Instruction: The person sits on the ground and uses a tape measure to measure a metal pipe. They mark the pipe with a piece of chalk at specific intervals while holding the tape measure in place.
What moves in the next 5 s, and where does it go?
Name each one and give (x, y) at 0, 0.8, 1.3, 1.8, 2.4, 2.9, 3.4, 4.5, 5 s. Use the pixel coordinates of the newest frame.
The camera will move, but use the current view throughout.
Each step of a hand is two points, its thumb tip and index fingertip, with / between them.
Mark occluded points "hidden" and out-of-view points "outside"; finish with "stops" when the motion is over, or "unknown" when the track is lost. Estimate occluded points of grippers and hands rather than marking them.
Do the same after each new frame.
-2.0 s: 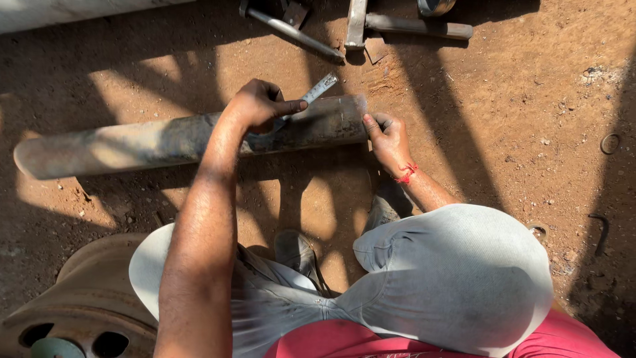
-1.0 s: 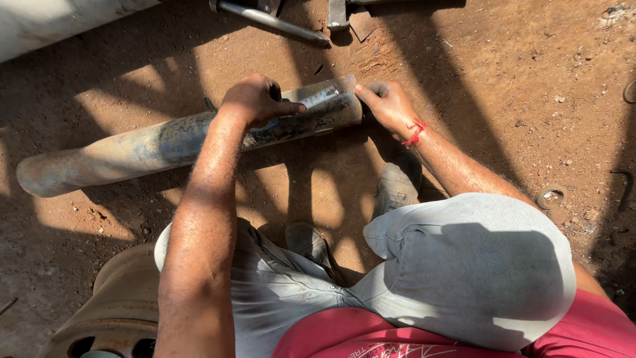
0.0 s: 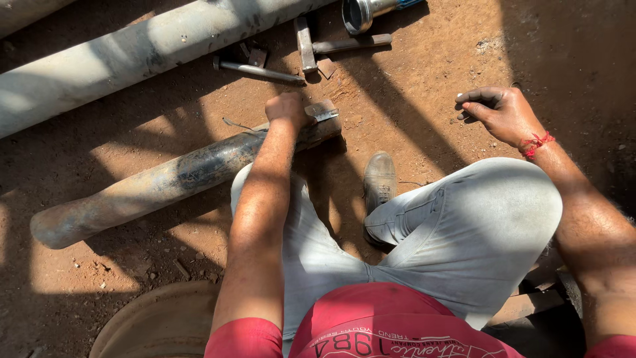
blue tape measure: (288, 119) (294, 110) (295, 111) (302, 111) stops
small white chalk piece: (460, 97) (365, 95) (369, 101) (344, 98) (339, 102) (338, 103) (338, 102) (350, 99) (338, 102)
left hand: (318, 121)/(291, 113) (321, 100)/(302, 99) (322, 108)/(301, 103) (328, 108)/(303, 100) (323, 107)/(303, 105) (313, 99)/(306, 103) (312, 97)/(307, 101) (324, 111)/(301, 106) (312, 100)/(304, 101)
right hand: (465, 104)/(459, 100) (367, 99)/(364, 94) (371, 104)/(368, 99) (346, 100)/(345, 94) (344, 105)/(344, 99) (343, 105)/(343, 100) (343, 104)/(342, 99) (353, 102)/(353, 97) (343, 104)/(342, 98)

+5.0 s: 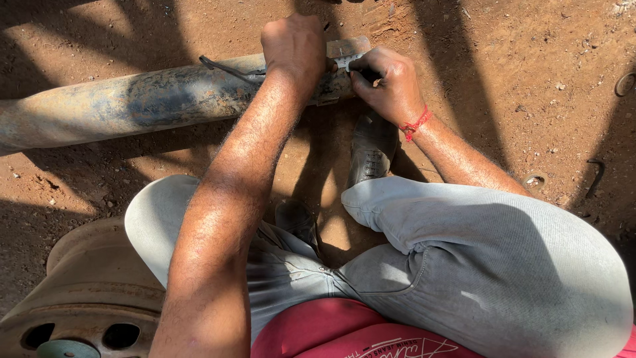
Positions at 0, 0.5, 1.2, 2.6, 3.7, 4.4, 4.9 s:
rusty metal pipe: (171, 96) (171, 96) (171, 96) (171, 96) (171, 96) (170, 101) (183, 92)
blue tape measure: (298, 66) (295, 66) (296, 64) (297, 66) (300, 67) (241, 61) (222, 81)
small white chalk piece: (349, 70) (347, 70) (347, 71) (349, 74) (388, 68) hidden hidden
left hand: (314, 45)/(301, 45) (316, 47)/(305, 44) (317, 43)/(308, 38) (317, 42)/(312, 34) (313, 48)/(304, 55) (294, 63)/(262, 63) (271, 88)/(252, 63)
right hand: (356, 75)/(357, 66) (354, 76)/(356, 68) (355, 77)/(356, 69) (357, 79)/(358, 71) (394, 63)/(389, 58) (362, 71)/(360, 83) (363, 55)/(360, 71)

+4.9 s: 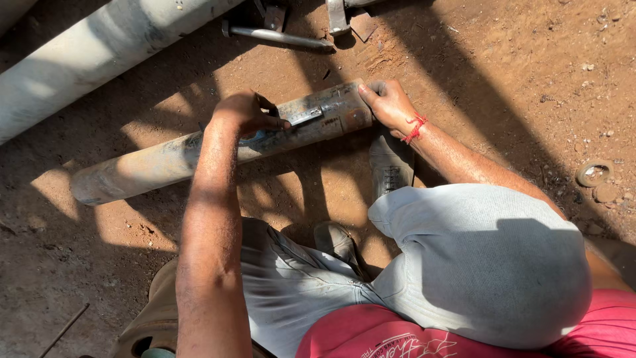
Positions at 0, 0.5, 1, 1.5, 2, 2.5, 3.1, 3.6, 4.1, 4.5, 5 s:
blue tape measure: (252, 132) (273, 110) (295, 103) (300, 105) (303, 103) (305, 104) (310, 103) stops
small white chalk piece: hidden hidden hidden hidden (382, 81) (378, 89) (351, 101) stops
left hand: (288, 131)/(275, 114) (314, 108)/(292, 101) (334, 103)/(312, 92) (336, 102)/(307, 89) (336, 102)/(305, 93) (336, 99)/(306, 91) (340, 98)/(310, 90) (335, 91)/(310, 81) (322, 86)/(309, 82) (332, 91)/(314, 84) (340, 97)/(315, 81)
right hand: (360, 87)/(362, 100) (359, 81)/(361, 96) (380, 92)/(373, 88) (379, 91)/(372, 89) (384, 85)/(386, 73) (382, 92)/(380, 85) (358, 105)/(357, 98) stops

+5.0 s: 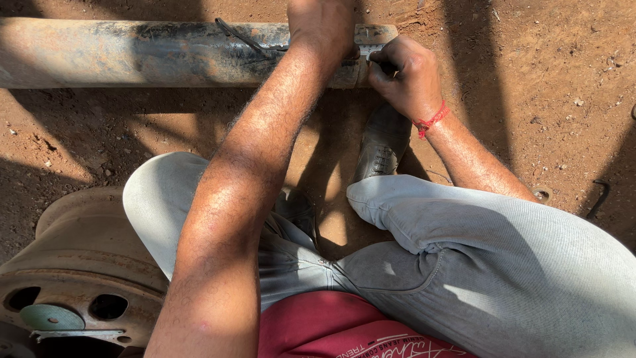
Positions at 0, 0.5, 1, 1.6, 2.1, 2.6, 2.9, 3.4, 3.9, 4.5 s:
blue tape measure: (320, 43) (321, 44) (320, 44) (319, 43) (316, 44) (318, 42) (319, 42) (305, 39) (276, 42) (278, 47)
small white chalk piece: (369, 60) (371, 60) (368, 63) (374, 68) (371, 67) (368, 67) (366, 67) (396, 73) (401, 69) (373, 34)
left hand: (354, 48)/(330, 15) (344, 35)/(331, 20) (351, 46)/(329, 23) (341, 27)/(334, 18) (354, 49)/(325, 14) (356, 46)/(330, 16) (353, 51)/(328, 18) (351, 54)/(325, 30) (332, 41)/(288, 35) (325, 15)/(282, 30)
right hand: (378, 67)/(380, 59) (378, 65)/(380, 58) (376, 69)/(382, 62) (383, 73)/(384, 68) (378, 86)/(374, 58) (379, 88)/(372, 65) (381, 93)/(371, 70) (395, 77)/(398, 68) (404, 71)/(400, 64) (381, 36)/(380, 25)

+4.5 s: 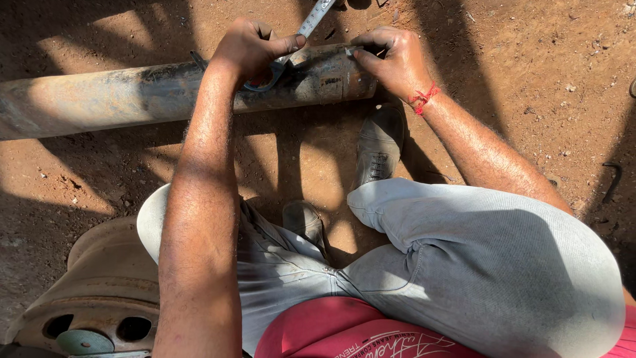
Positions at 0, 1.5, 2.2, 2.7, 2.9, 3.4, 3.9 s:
left hand: (302, 43)/(266, 60) (278, 27)/(266, 52) (277, 28)/(262, 52) (276, 26)/(257, 52) (277, 28)/(262, 50) (275, 29)/(267, 46) (276, 29)/(269, 40)

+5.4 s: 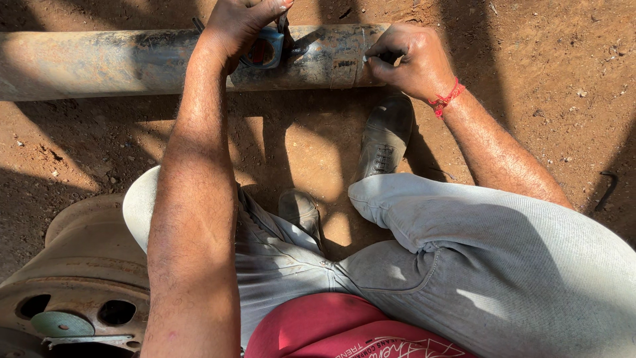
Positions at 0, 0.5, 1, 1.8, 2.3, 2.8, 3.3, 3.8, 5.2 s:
blue tape measure: (264, 49) (264, 50) (264, 50) (302, 30) (301, 35) (289, 40) (266, 55) (262, 61) (254, 42)
small white chalk piece: (366, 59) (367, 53) (374, 34) (397, 49) (394, 48) (393, 53) (399, 47) (370, 59) hidden
left hand: (283, 5)/(272, 18) (287, 6)/(277, 1) outside/(276, 21) (343, 48)/(313, 26) (342, 46)/(311, 27) (340, 44)/(311, 31) (313, 24)/(275, 42) (300, 19)/(278, 43) outside/(269, 14)
right hand: (376, 63)/(373, 53) (376, 57)/(374, 48) (383, 36)/(381, 29) (404, 54)/(399, 49) (401, 54)/(398, 48) (400, 56)/(397, 52) (400, 54)/(402, 47) (377, 66)/(377, 59) (383, 51)/(377, 69)

